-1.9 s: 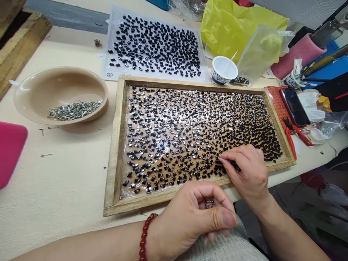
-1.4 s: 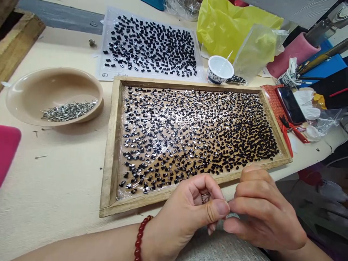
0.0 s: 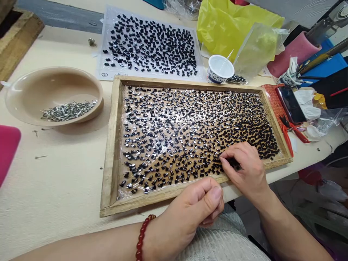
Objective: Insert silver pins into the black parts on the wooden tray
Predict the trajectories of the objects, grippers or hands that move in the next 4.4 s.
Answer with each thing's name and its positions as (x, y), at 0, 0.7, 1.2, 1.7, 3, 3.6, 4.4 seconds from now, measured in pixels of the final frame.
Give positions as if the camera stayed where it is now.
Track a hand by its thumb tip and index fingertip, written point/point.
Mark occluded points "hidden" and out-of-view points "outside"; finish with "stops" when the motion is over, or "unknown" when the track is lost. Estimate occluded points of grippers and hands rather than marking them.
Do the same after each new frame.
left hand: (224, 187)/(218, 210) (241, 212)/(225, 211) (229, 196)/(227, 204) (232, 198)/(241, 210) (240, 216)/(226, 221) (226, 194)/(234, 203) (230, 197)/(237, 203)
right hand: (223, 158)/(223, 159) (234, 208)/(234, 211) (221, 161)/(220, 162) (219, 161)/(218, 162) (235, 215)/(234, 211) (229, 161)/(228, 162) (227, 161)/(227, 162)

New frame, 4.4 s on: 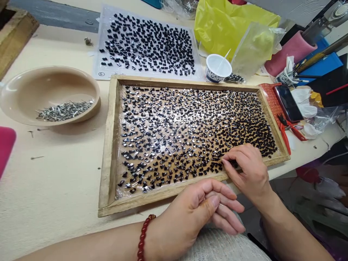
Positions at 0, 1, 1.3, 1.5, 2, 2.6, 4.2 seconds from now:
small bunch of silver pins: hidden (212, 196) (211, 196) (212, 198) (209, 202) (206, 209) (200, 202)
silver pin: hidden (227, 202) (232, 179) (220, 161) (218, 161) (218, 162) hidden
left hand: (228, 194)/(235, 201) (229, 198)/(224, 196) (229, 198)/(227, 196) (228, 198)/(233, 207) (229, 194)/(234, 220) (238, 212)/(236, 221) (236, 203)/(222, 213)
right hand: (226, 160)/(225, 161) (231, 203)/(231, 204) (234, 178)/(235, 180) (225, 161)/(225, 162) stops

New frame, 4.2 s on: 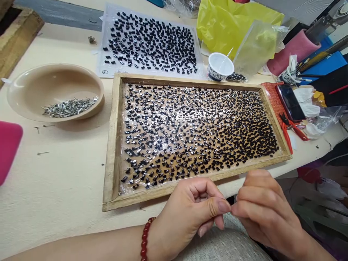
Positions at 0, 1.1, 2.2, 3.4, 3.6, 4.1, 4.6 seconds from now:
small bunch of silver pins: (202, 198) (213, 214) hidden (208, 203) (207, 199) hidden hidden
silver pin: hidden hidden (238, 222) (230, 206) (229, 203) hidden hidden
left hand: (238, 199)/(223, 209) (249, 229)/(237, 227) (251, 229)/(235, 228) (238, 207)/(228, 211) (235, 201)/(226, 204) (234, 201)/(236, 212) (242, 225)/(230, 230)

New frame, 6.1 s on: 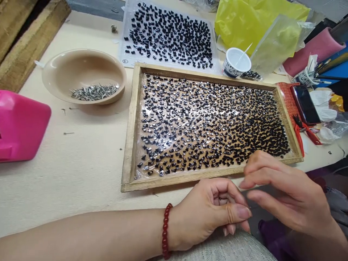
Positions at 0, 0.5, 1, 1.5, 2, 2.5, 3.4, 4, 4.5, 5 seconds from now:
left hand: (262, 212)/(242, 211) (257, 208)/(244, 205) (239, 207)/(251, 209) (252, 206)/(250, 222) (244, 191)/(246, 202) (269, 225)/(249, 217) (256, 202)/(240, 203) (262, 216)/(245, 213) stops
right hand: (246, 191)/(242, 188) (247, 190)/(249, 194) (224, 163)/(224, 167) (223, 165)/(223, 167) (248, 177)/(245, 173) (260, 247)/(260, 225) (252, 210)/(250, 208) (252, 222)/(256, 221) (252, 225)/(256, 218) (255, 220)/(259, 215)

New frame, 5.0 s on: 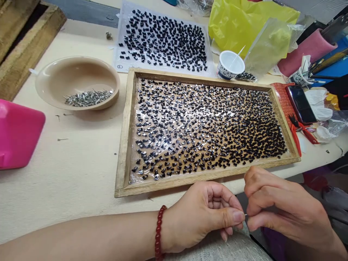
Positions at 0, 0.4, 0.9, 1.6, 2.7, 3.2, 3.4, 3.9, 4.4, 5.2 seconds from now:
silver pin: (246, 215) (244, 207) (215, 160) hidden hidden hidden hidden hidden hidden hidden
left hand: (256, 221)/(240, 215) (252, 208)/(237, 210) (240, 193)/(222, 225) (243, 199)/(232, 229) (248, 204)/(232, 205) (241, 220)/(238, 207) (238, 204)/(239, 209) (255, 218)/(246, 215) (227, 180)/(249, 205) (218, 171)/(242, 184)
right hand: (249, 224)/(254, 219) (250, 201)/(252, 205) (220, 160)/(219, 162) (218, 160)/(217, 164) (243, 202)/(239, 200) (230, 168)/(229, 171) (223, 163)/(222, 166) (223, 161)/(221, 164) (238, 191)/(233, 183) (246, 215)/(228, 212)

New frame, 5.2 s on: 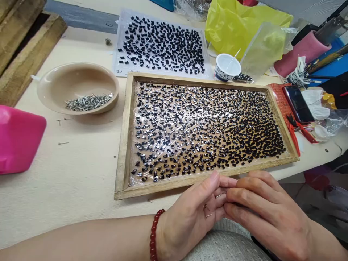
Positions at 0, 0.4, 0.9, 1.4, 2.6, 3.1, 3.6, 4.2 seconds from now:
handful of silver pins: hidden hidden hidden hidden (86, 87) (102, 89) (104, 93) (91, 84)
left hand: (216, 171)/(239, 184) (216, 172)/(243, 184) (232, 168)/(233, 176) (216, 145)/(215, 165) (112, 98)/(110, 95) (112, 94)/(112, 93) (113, 83)/(110, 90) (104, 73)/(91, 78)
right hand: (244, 215)/(227, 213) (242, 214)/(230, 214) (236, 173)/(233, 176) (243, 177)/(242, 159) (241, 164)/(240, 163) (239, 163)/(240, 163) (229, 168)/(239, 165) (233, 164)/(238, 164)

